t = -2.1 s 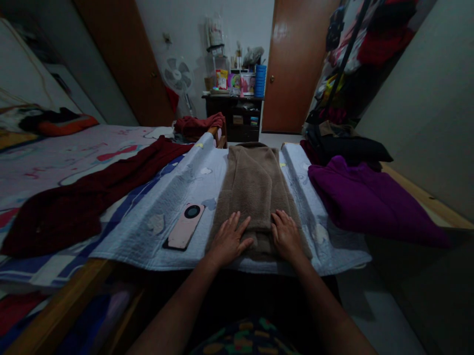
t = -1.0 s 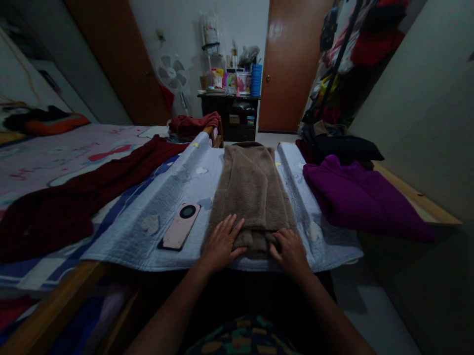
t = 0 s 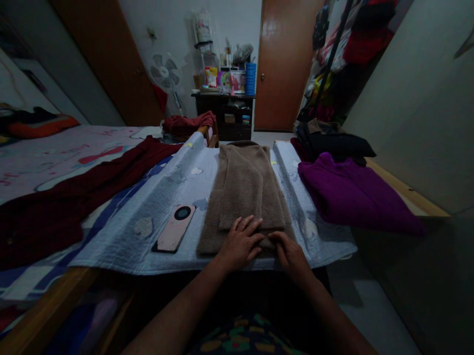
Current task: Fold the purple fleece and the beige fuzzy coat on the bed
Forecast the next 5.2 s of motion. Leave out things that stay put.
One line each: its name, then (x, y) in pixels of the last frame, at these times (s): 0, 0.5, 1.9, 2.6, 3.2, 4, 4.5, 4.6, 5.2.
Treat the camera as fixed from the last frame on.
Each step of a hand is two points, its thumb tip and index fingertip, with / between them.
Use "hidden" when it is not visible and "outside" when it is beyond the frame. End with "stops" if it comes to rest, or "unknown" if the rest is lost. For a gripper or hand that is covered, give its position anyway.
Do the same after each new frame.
left hand: (261, 250)/(265, 239) (264, 244)/(263, 241) (264, 242)/(263, 240) (264, 242)/(262, 240) (263, 239)/(259, 218) stops
right hand: (279, 245)/(269, 237) (285, 249)/(281, 232) (270, 226)/(265, 213) (276, 208)/(268, 197) (267, 209)/(262, 200) (264, 212)/(261, 201) (263, 216)/(261, 205) (263, 217)/(262, 206) (274, 232)/(264, 221)

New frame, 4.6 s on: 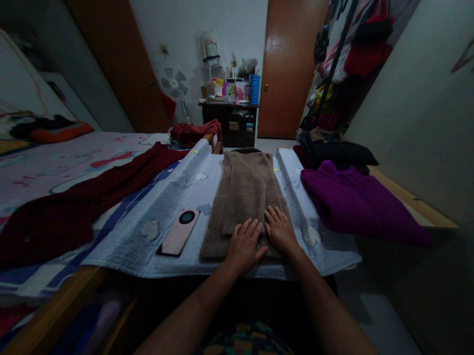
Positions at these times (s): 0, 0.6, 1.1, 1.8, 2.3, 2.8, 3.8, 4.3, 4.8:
right hand: (266, 224)/(264, 212) (276, 239)/(267, 228) (271, 215)/(265, 207) (265, 201)/(266, 192) (264, 207)/(266, 197) (266, 215)/(266, 203) (266, 230)/(265, 215) (268, 238)/(267, 221) (273, 231)/(270, 225)

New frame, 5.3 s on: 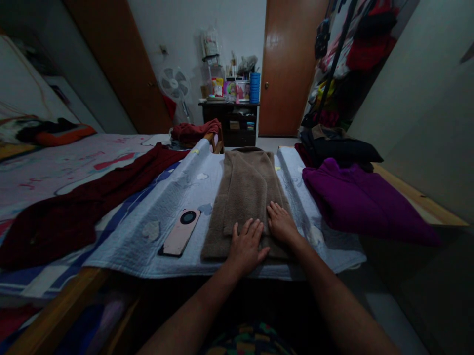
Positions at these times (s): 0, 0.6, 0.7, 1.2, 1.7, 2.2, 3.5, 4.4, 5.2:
right hand: (270, 218)/(267, 207) (267, 201)/(268, 192) (268, 199)/(270, 191) (269, 204)/(272, 194) (268, 221)/(271, 207) (268, 229)/(268, 214) (274, 219)/(280, 206) (270, 238)/(272, 219) (281, 236)/(280, 223)

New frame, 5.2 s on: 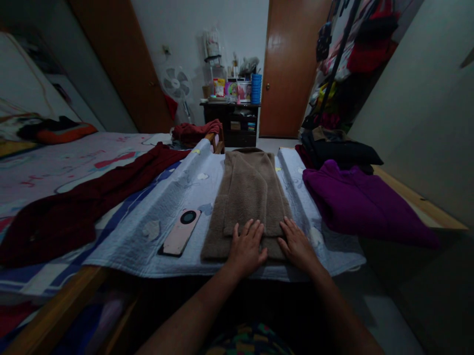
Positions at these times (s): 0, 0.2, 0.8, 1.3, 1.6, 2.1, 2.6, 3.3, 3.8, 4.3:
left hand: (265, 248)/(265, 226) (264, 247)/(265, 228) (264, 248)/(259, 224) (250, 224)/(244, 217) (249, 207)/(247, 196) (249, 224)/(247, 209) (250, 245)/(253, 227) (248, 264)/(255, 228) (252, 262)/(255, 229) (247, 245)/(255, 230)
right hand: (280, 237)/(279, 224) (278, 221)/(273, 216) (260, 221)/(258, 209) (259, 222)/(258, 209) (259, 223)/(258, 209) (259, 223)/(258, 210) (258, 229)/(251, 219) (260, 264)/(255, 225) (267, 254)/(255, 226) (264, 238)/(254, 227)

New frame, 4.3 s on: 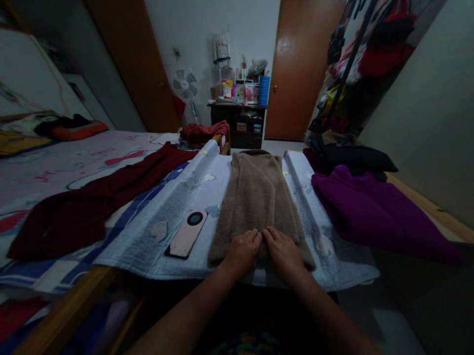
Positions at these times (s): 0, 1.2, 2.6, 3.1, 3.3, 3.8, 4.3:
left hand: (254, 251)/(263, 236) (249, 244)/(256, 236) (251, 252)/(258, 241) (239, 259)/(250, 234) (230, 260)/(246, 234) (257, 250)/(256, 232) (258, 243)/(265, 233)
right hand: (273, 245)/(262, 233) (274, 246)/(260, 230) (265, 239)/(257, 235) (266, 238)/(257, 235) (266, 236)/(257, 234) (265, 233)/(258, 233) (273, 244)/(259, 226)

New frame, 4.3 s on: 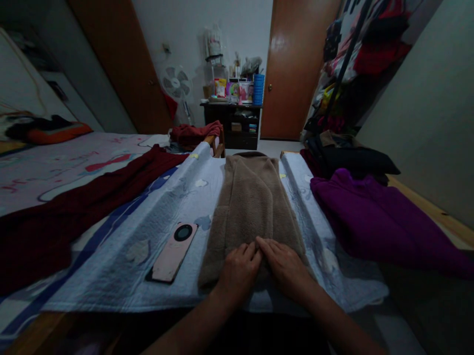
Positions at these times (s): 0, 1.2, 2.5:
left hand: (254, 262)/(262, 249) (268, 268)/(275, 259) (266, 263)/(272, 257)
right hand: (271, 262)/(256, 241) (291, 271)/(273, 258) (232, 201)/(226, 198)

